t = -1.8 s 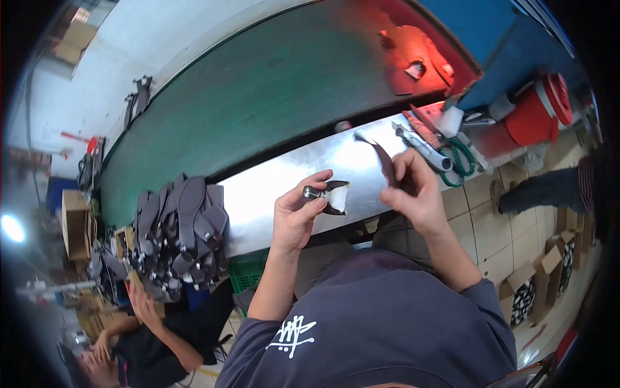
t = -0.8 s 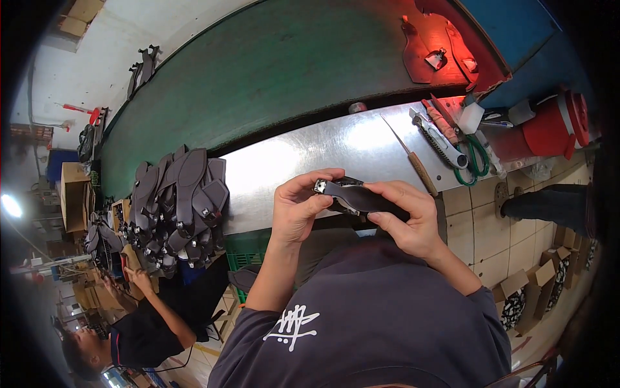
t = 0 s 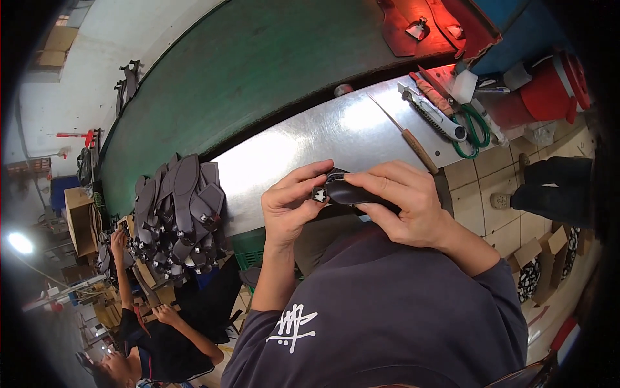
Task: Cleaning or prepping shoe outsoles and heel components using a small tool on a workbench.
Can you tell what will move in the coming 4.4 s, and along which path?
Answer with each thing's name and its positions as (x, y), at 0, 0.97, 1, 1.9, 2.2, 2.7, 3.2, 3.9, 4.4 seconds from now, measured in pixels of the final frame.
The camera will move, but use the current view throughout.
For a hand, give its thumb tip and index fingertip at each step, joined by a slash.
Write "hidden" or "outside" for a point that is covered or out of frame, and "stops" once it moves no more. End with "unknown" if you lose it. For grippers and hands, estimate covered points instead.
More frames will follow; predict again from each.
dark shoe outsole: (360, 195) (361, 191) (361, 192) (358, 200) (357, 198) (356, 190) (357, 199) (350, 204) (316, 145)
glossy black shoe heel: (328, 189) (337, 185) (337, 185) (333, 186) (333, 184) (326, 184) (326, 202) (325, 206) (260, 200)
left hand: (323, 204)/(323, 177) (323, 192)/(332, 165) (323, 190)/(332, 165) (331, 193)/(334, 168) (331, 190)/(335, 166) (319, 181)/(326, 155) (328, 193)/(340, 179) (340, 192)/(339, 193) (251, 176)/(257, 170)
right hand: (368, 204)/(356, 177) (364, 194)/(355, 178) (364, 194)/(356, 180) (360, 212)/(357, 198) (360, 210)/(358, 199) (359, 210)/(358, 200) (361, 201)/(366, 191) (356, 202)/(356, 192) (381, 128)/(370, 117)

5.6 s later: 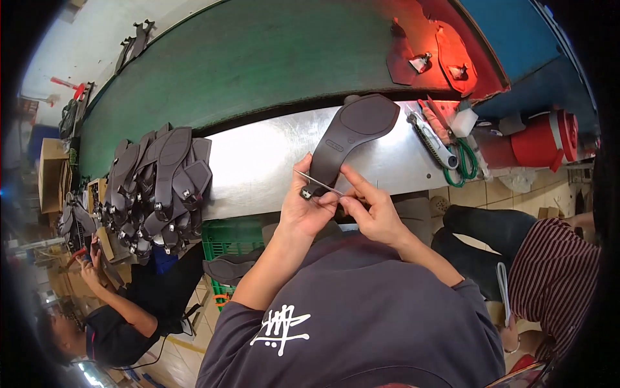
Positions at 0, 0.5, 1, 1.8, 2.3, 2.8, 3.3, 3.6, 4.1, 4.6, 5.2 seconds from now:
dark shoe outsole: (347, 134) (348, 147) (362, 151) (326, 119) (319, 118) (362, 138) (323, 132) (136, 138) hidden hidden hidden
glossy black shoe heel: (312, 190) (307, 187) (305, 190) (319, 193) (316, 185) (344, 189) (315, 175) (153, 179) hidden hidden hidden
glossy black shoe heel: (420, 63) (420, 63) (420, 63) (420, 63) (420, 63) (420, 63) (420, 63) (420, 63) (420, 63) (420, 63) (411, 50)
wooden-handled awl: (339, 194) (341, 206) (351, 198) (345, 196) (332, 220) (350, 179) (370, 147) (388, 138) (400, 148) (391, 145) (391, 145)
left hand: (307, 153)/(317, 161) (276, 152)/(312, 164) (255, 164)/(310, 174) (305, 157)/(315, 167) (290, 150)/(316, 154) (338, 172)/(348, 171) (313, 154)/(315, 146) (140, 163)/(124, 154) (106, 210)/(97, 206) (381, 58)/(373, 33) (396, 49)/(384, 44)
right hand: (346, 202)/(342, 166) (349, 208)/(338, 178) (354, 206)/(344, 196) (352, 202)/(354, 200) (342, 229)/(345, 224) (344, 198)/(344, 169) (363, 170)/(360, 144) (394, 141)/(389, 130) (372, 157)/(366, 141) (366, 166)/(360, 155) (368, 165)/(362, 154)

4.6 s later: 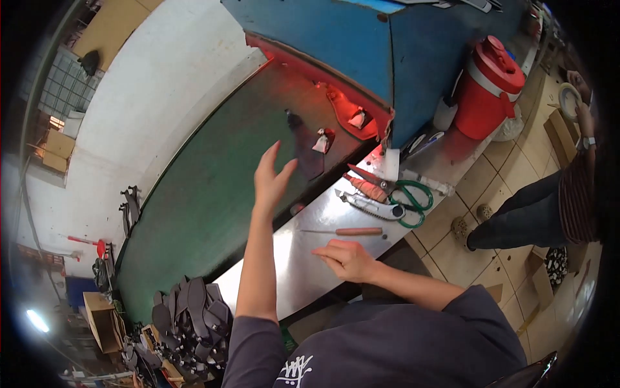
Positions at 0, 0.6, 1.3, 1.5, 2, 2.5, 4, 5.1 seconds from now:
dark shoe outsole: (306, 147) (306, 147) (301, 158) (318, 230) (322, 263) (318, 273) (302, 280) (301, 301)
glossy black shoe heel: (323, 142) (312, 136) (286, 154) (294, 238) (290, 275) (287, 283) (284, 296) (280, 303)
left hand: (294, 162)/(279, 142) (307, 137)/(297, 139) (280, 159)/(277, 151) (290, 238)/(292, 226) (284, 276)/(286, 264) (276, 287)/(282, 269) (269, 296)/(275, 286) (281, 308)/(275, 292)
right hand: (326, 259)/(316, 254) (328, 258)/(317, 253) (337, 252)/(332, 251) (340, 231)/(340, 222) (318, 274)/(330, 252) (327, 287)/(313, 256) (308, 290)/(297, 266) (315, 309)/(296, 293)

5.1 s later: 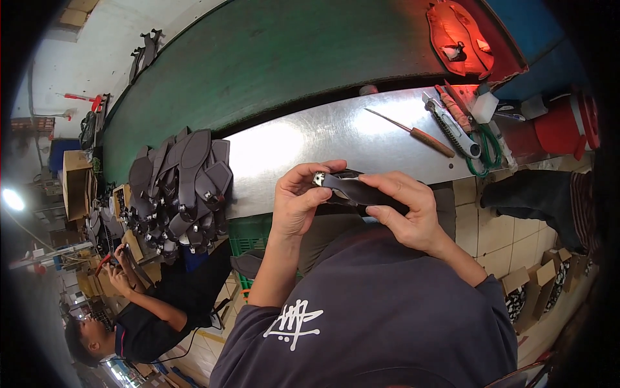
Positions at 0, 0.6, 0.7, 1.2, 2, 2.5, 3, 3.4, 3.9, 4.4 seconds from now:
dark shoe outsole: (364, 192) (364, 199) (364, 200) (360, 202) (368, 190) (366, 199) (367, 194) (363, 201) (365, 200) (379, 220)
glossy black shoe heel: (331, 184) (334, 187) (336, 190) (341, 194) (346, 186) (345, 187) (343, 189) (338, 199) (341, 207) (347, 218)
left hand: (328, 193)/(326, 169) (332, 203)/(330, 173) (332, 205)/(332, 178) (326, 208)/(338, 186) (340, 197)/(347, 170) (341, 196)/(350, 172) (338, 191)/(351, 171) (334, 183)/(350, 177) (348, 196)/(353, 192) (289, 294)/(296, 296)
right hand: (373, 210)/(366, 178) (377, 209)/(365, 183) (376, 211)/(363, 184) (368, 214)/(362, 187) (370, 206)/(365, 199) (368, 218)/(368, 205) (369, 215)/(368, 204) (371, 203)/(376, 194) (370, 203)/(374, 194) (376, 212)/(373, 205)

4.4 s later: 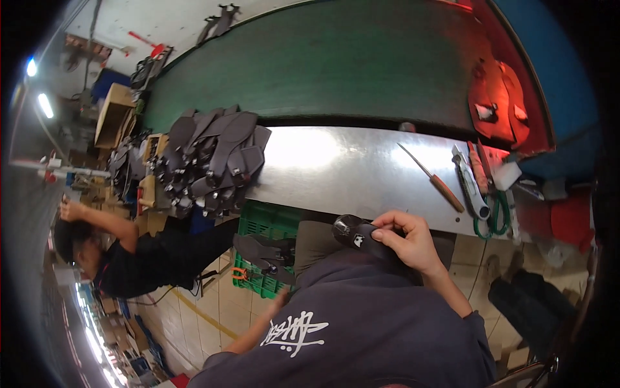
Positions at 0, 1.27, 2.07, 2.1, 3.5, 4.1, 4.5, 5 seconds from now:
dark shoe outsole: (376, 242) (384, 244) (378, 260) (378, 260) (382, 235) (419, 229) (357, 217) (336, 138)
glossy black shoe heel: (349, 231) (358, 229) (353, 245) (353, 245) (360, 223) (346, 212) (307, 204) (303, 176)
left hand: (274, 285)/(280, 289) (300, 315)/(303, 317) (310, 305)/(306, 302) (309, 306)/(306, 302) (281, 316)/(290, 303) (351, 209)/(359, 201) (319, 191)/(323, 189) (303, 161)/(310, 161)
right hand: (375, 235)/(375, 228) (383, 235)/(381, 229) (375, 245)/(373, 239) (376, 247)/(373, 241) (386, 229)/(385, 222) (367, 222)/(372, 217) (394, 176)/(399, 172) (425, 179)/(426, 170)

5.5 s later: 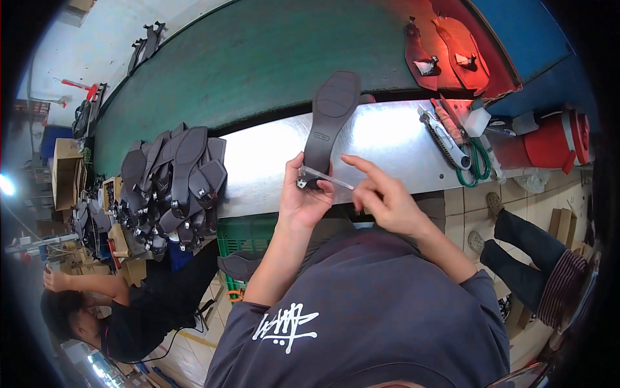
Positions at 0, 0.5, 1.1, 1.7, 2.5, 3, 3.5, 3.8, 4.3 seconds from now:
dark shoe outsole: (327, 121) (350, 134) (358, 135) (368, 145) (306, 118) (302, 120) (320, 131) (334, 129) (349, 136)
glossy black shoe heel: (309, 178) (323, 188) (318, 187) (310, 194) (320, 198) (320, 195) (322, 195) (323, 180) (337, 185)
wooden-handled awl: (353, 188) (356, 180) (347, 203) (352, 195) (343, 195) (346, 192) (339, 204) (346, 184) (352, 179)
left hand: (297, 152)/(314, 154) (315, 156)/(325, 162) (281, 158)/(320, 163) (256, 176)/(314, 177) (288, 158)/(321, 168) (296, 156)/(321, 170) (292, 153)/(324, 164) (292, 152)/(327, 157) (322, 171)/(339, 173)
right hand: (363, 190)/(350, 164) (361, 187)/(350, 167) (349, 203)/(341, 176) (358, 199)/(348, 188) (353, 199)/(351, 195) (351, 196)/(354, 195) (345, 210)/(349, 209) (346, 203)/(343, 190) (340, 195)/(334, 165)

